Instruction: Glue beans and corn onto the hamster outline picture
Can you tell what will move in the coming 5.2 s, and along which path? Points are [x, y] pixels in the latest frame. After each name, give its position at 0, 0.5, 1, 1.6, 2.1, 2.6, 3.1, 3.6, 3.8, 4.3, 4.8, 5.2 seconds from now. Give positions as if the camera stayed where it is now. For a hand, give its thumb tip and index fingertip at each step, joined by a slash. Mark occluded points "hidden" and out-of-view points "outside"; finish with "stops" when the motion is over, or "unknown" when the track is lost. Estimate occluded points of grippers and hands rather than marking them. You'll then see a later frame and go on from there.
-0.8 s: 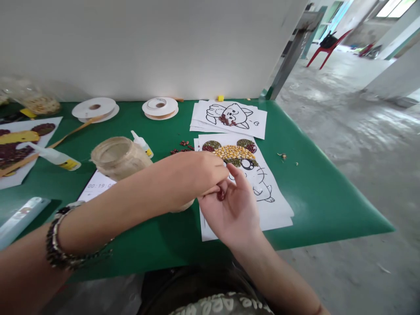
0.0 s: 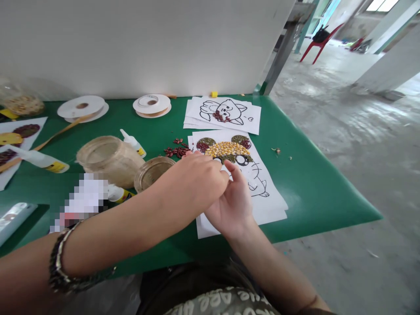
small twine-wrapped jar: [155, 176] [155, 176] [155, 176] [155, 176] [152, 184] [158, 156] [159, 151] stops
yellow and white glue stick: [118, 194] [118, 194] [118, 194] [118, 194] [118, 194] [118, 194] [118, 194] [118, 194] [118, 194] [118, 194] [120, 194] [186, 199]
handful of red beans: [209, 178] [206, 170] [186, 141] [187, 150] stops
green mung bean: hidden hidden [104, 185] [118, 233] [137, 212] [143, 206] [150, 199] [172, 188] [191, 173] [209, 165] [204, 167] [201, 169]
left hand: [247, 166]/[257, 168] [209, 149]/[207, 153] [102, 185]/[89, 182] [120, 227]/[110, 240] [139, 217]/[129, 215] [140, 213]/[132, 213] [152, 194]/[151, 198] [172, 188]/[173, 189] [183, 193]/[188, 193] [175, 200]/[179, 196] [131, 191]/[121, 183] [195, 201]/[188, 203]
right hand: [222, 162]/[201, 150] [218, 151]/[206, 144] [189, 131]/[179, 130] [180, 125]/[168, 127] [156, 219]/[117, 160] [143, 171]/[130, 123] [143, 207]/[140, 204] [175, 189]/[171, 192] [192, 173]/[190, 174] [210, 165]/[209, 164] [206, 167]/[206, 167] [204, 171]/[200, 170]

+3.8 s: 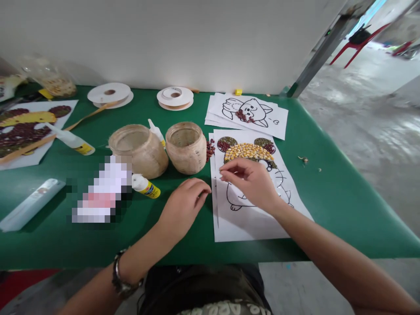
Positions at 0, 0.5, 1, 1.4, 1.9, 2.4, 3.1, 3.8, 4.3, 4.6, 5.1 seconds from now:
yellow and white glue stick: [146, 186] [146, 186] [143, 186] [210, 203] [219, 200] [216, 199] stops
green mung bean: [220, 174] [237, 167] [233, 169] [233, 171] [225, 180] stops
left hand: [208, 193]/[214, 194] [199, 199]/[205, 196] [157, 183]/[148, 174] [224, 205]/[217, 205] [236, 201]/[226, 201] [233, 198]/[226, 199] [235, 200]/[223, 200] [234, 198]/[222, 199] [232, 197]/[223, 197] [231, 199]/[222, 199] [231, 200]/[223, 200]
right hand: [222, 174]/[220, 174] [238, 167]/[237, 166] [235, 169]/[235, 169] [235, 174]/[232, 173] [231, 182]/[225, 182] [228, 184]/[221, 182] [227, 187]/[222, 186] [228, 181]/[220, 182] [226, 183]/[218, 183] stops

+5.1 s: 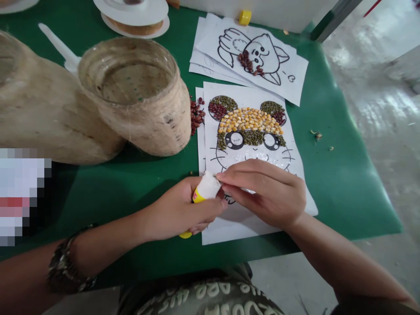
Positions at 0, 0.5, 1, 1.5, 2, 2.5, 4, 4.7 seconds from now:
green mung bean: [217, 177] [217, 178] [217, 179] [218, 180] [218, 180] [231, 172] [291, 145] [292, 147]
left hand: [229, 207]/[218, 208] [233, 211]/[217, 207] [231, 209]/[215, 208] [230, 211]/[213, 211] [230, 206]/[213, 205] [232, 212]/[211, 210] [241, 207]/[216, 211] [240, 208]/[219, 211]
right hand: [224, 186]/[216, 184] [226, 190]/[216, 186] [224, 189]/[218, 186] [224, 189]/[218, 192] [224, 185]/[218, 190] [227, 179]/[227, 175] [294, 148]/[289, 148] [294, 148]/[288, 149]

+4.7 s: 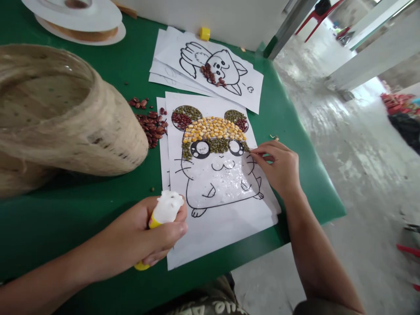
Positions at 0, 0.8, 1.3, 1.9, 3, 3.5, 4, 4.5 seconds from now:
yellow and white glue stick: [162, 215] [172, 230] [171, 254] [170, 250] [167, 242] [152, 212] [142, 205] [141, 207]
green mung bean: [152, 189] [152, 189] [152, 189] hidden [156, 181] [155, 180] [142, 185] [145, 188]
left hand: [195, 226]/[173, 233] [193, 249]/[173, 251] [190, 274]/[168, 279] [188, 272]/[165, 273] [185, 264]/[165, 264] [178, 222]/[164, 227] [168, 215]/[162, 212] [166, 217]/[162, 216]
right hand: [253, 153]/[249, 154] [279, 144]/[285, 147] [168, 197]/[172, 201] [149, 194]/[148, 199] [156, 180]/[149, 181] [159, 188]/[144, 188] [151, 202]/[126, 194] [150, 202]/[127, 197]

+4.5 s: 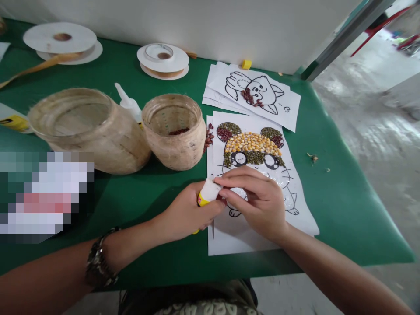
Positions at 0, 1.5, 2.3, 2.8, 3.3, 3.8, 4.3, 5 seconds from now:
green mung bean: [215, 180] [222, 176] [282, 160] hidden hidden hidden hidden hidden
left hand: [224, 205]/[221, 204] [226, 208]/[216, 210] [229, 211]/[219, 213] [229, 211]/[218, 214] [229, 210]/[218, 213] stops
right hand: [220, 189]/[212, 182] [234, 179]/[223, 176] [280, 192]/[282, 162] [261, 190]/[267, 161] unknown

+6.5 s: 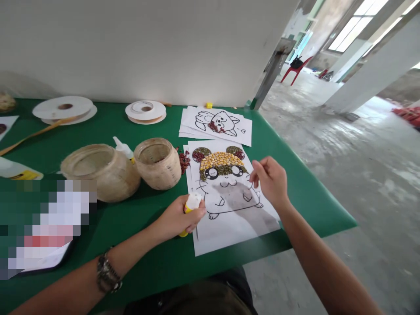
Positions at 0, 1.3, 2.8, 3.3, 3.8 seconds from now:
yellow and white glue stick: [191, 207] [273, 191] [255, 215] [191, 196] [141, 184]
left hand: [209, 212]/[199, 215] [273, 198]/[279, 196] [255, 222]/[257, 217] [195, 195]/[200, 191] [149, 180]/[154, 171]

